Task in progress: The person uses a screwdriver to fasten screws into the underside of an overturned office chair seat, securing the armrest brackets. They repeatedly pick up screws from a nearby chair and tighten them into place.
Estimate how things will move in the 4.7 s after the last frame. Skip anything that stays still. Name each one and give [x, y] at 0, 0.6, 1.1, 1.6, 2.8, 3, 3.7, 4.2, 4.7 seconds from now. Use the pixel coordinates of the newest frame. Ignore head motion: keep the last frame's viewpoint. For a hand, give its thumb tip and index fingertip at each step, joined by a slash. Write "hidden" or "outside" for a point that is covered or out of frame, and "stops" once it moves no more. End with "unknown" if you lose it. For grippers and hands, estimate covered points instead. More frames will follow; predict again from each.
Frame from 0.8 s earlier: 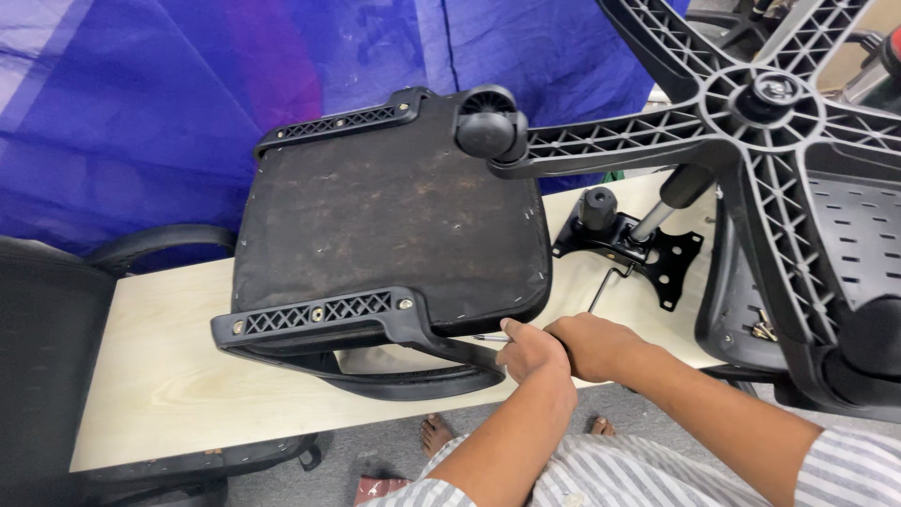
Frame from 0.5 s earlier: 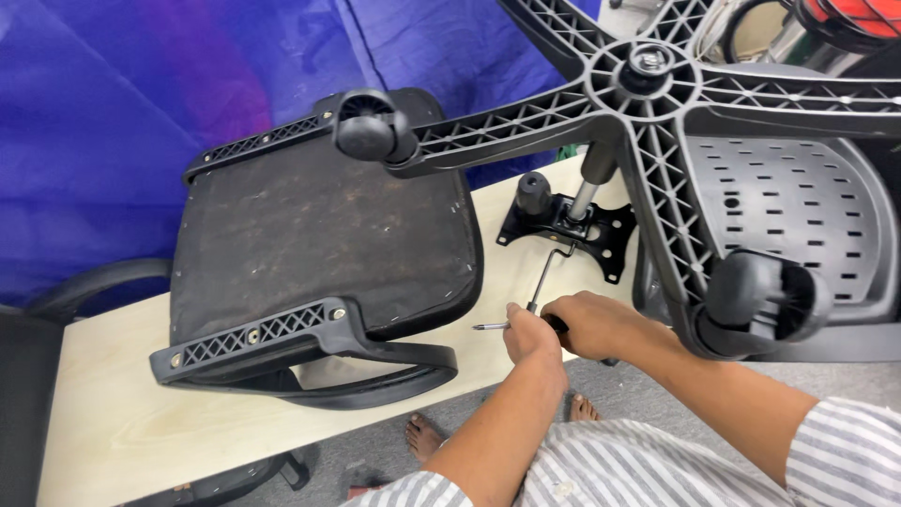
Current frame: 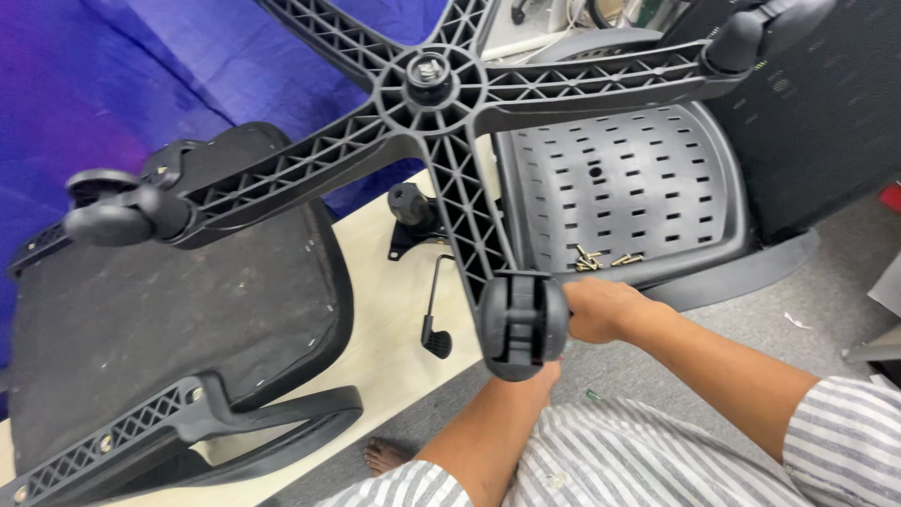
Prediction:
black-handled screwdriver: [516, 313] [607, 292] [614, 275] [624, 254] [613, 248] [604, 260] [531, 292] [428, 282] [344, 264]
left hand: [521, 285]/[546, 291] [606, 277]/[617, 280] [619, 259]/[622, 269] [609, 261]/[617, 268] [588, 260]/[583, 249] [575, 273]/[572, 261] [493, 293]/[492, 276] [407, 291]/[414, 286] [329, 271]/[364, 265]
right hand: [562, 323]/[553, 312] [633, 304]/[625, 295] [641, 284]/[634, 267] [646, 268]/[632, 254] [602, 263]/[591, 264] [589, 277]/[578, 277] [514, 295]/[511, 300] [410, 298]/[417, 308] [335, 283]/[361, 284]

